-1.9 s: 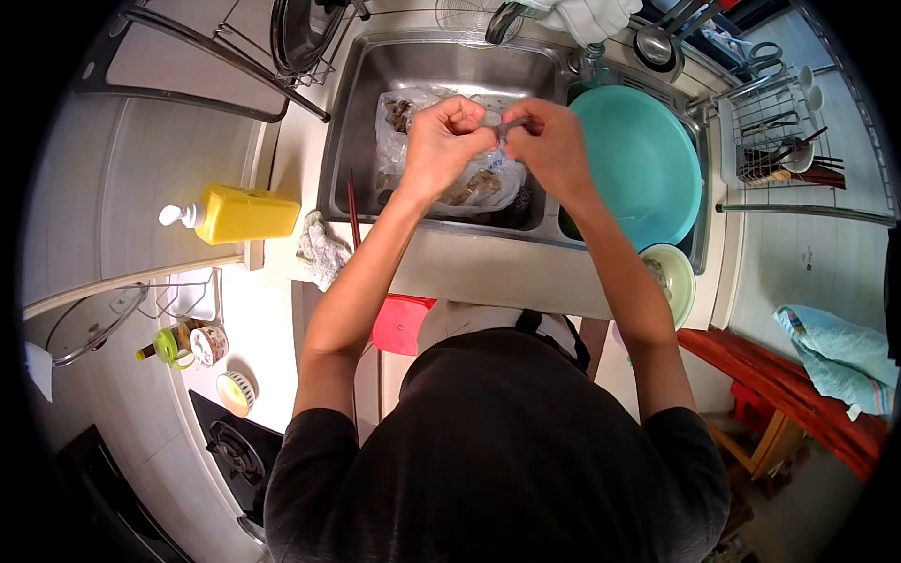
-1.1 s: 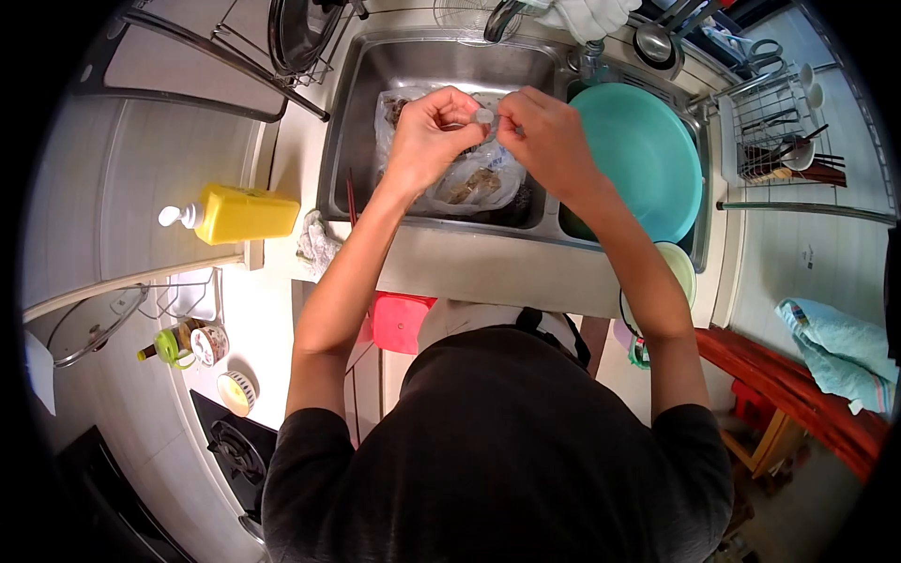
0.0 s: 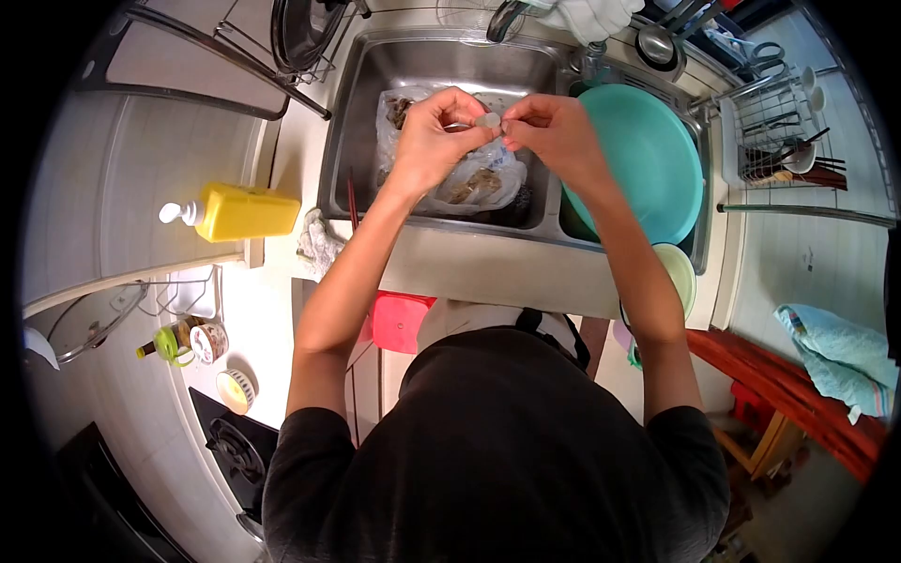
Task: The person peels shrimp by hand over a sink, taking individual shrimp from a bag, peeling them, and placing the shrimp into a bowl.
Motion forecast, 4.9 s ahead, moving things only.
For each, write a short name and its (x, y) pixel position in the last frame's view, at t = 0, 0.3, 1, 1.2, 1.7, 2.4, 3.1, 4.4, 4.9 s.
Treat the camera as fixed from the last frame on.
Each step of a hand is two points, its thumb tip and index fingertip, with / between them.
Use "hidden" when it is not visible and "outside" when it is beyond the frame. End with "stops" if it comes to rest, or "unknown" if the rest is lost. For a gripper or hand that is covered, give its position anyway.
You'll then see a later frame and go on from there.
small gray raw shrimp: (490, 121) (490, 124) (478, 122) (476, 118) (489, 117) (507, 119) (525, 120) stops
left hand: (485, 131)/(481, 118) (487, 136)/(482, 124) (476, 135)/(472, 118) (474, 133)/(471, 115) (484, 130)/(481, 115) (501, 122)/(502, 115) (495, 118)/(500, 109) (491, 128)/(495, 127) (507, 132)/(506, 127)
right hand: (508, 125)/(503, 122) (506, 128)/(502, 125) (539, 120)/(529, 118) (532, 123)/(523, 118) (525, 121)/(520, 117) (509, 127)/(507, 113) (544, 123)/(532, 110) (539, 114)/(534, 109) (540, 114)/(534, 109)

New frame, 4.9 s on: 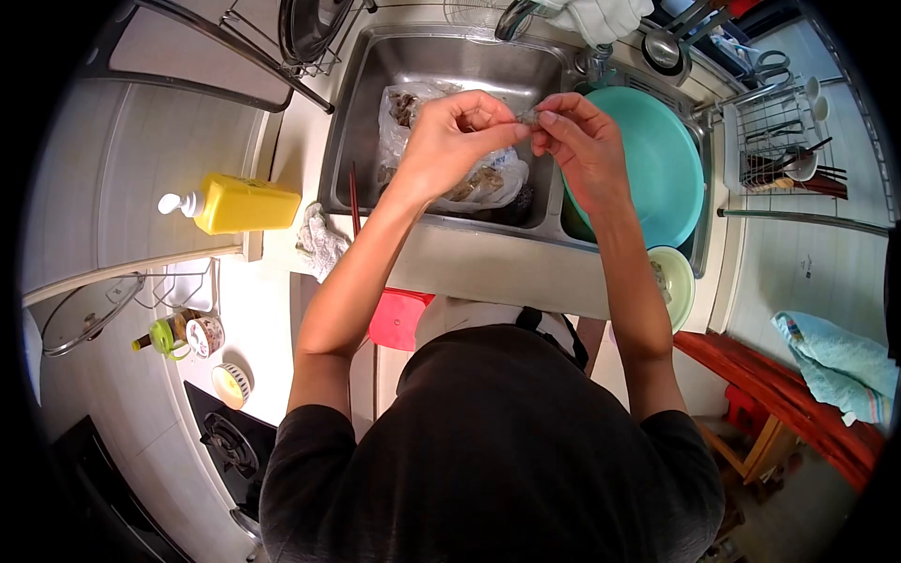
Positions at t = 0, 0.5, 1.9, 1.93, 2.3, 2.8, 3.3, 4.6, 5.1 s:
small gray raw shrimp: (529, 120) (524, 116) (533, 122) (533, 122) (534, 133) (537, 134) (537, 143) (542, 143) (545, 144)
left hand: (515, 131)/(514, 126) (508, 116)/(513, 113) (516, 126)/(520, 110) (517, 127)/(520, 112) (512, 128)/(518, 123) (509, 130)/(518, 119) (517, 141)/(523, 134) (494, 123)/(501, 116) (523, 140)/(535, 128)
right hand: (549, 114)/(543, 109) (537, 119)/(534, 114) (538, 128)/(536, 111) (538, 129)/(536, 113) (543, 139)/(534, 125) (551, 142)/(541, 128) (540, 146)/(537, 132) (563, 157)/(568, 154) (561, 159)/(560, 158)

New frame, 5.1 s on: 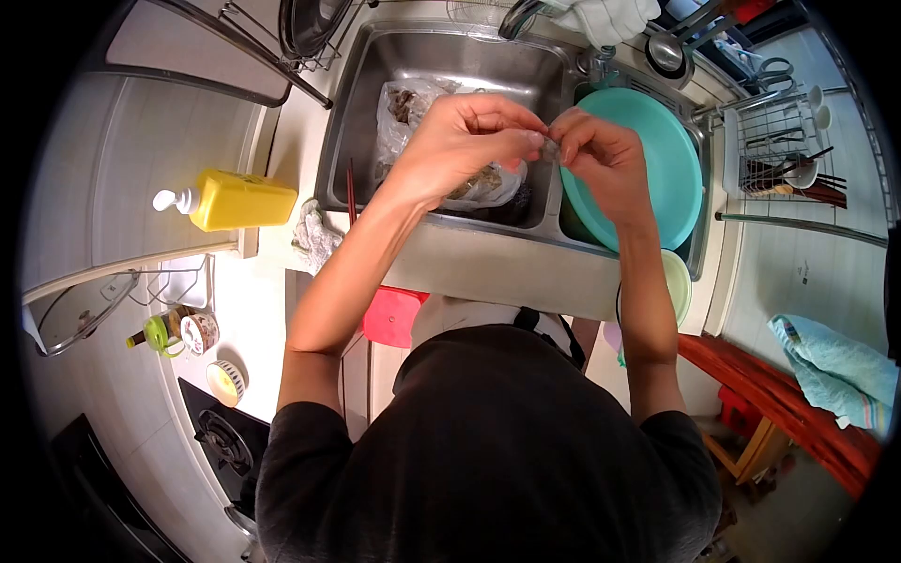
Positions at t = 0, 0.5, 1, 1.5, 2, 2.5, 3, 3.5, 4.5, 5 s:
small gray raw shrimp: (550, 146) (544, 150) (563, 143) (517, 88) (488, 58) (483, 59) (488, 58) (494, 58) (502, 66) hidden
left hand: (529, 142)/(541, 130) (519, 144)/(540, 139) (499, 120)/(512, 121) (484, 178)/(487, 174) (476, 52)/(488, 51) (478, 54)/(483, 50) (489, 47)/(493, 41) (470, 58)/(474, 52) (469, 62)/(472, 66) (457, 163)/(463, 158)
right hand: (565, 162)/(565, 161) (565, 166)/(560, 163) (587, 146)/(584, 148) (622, 72)/(621, 69) (496, 47)/(487, 50) (512, 52)/(510, 56) (551, 66)/(547, 55) (503, 59)/(494, 57) (517, 70)/(507, 60) (505, 137)/(514, 142)

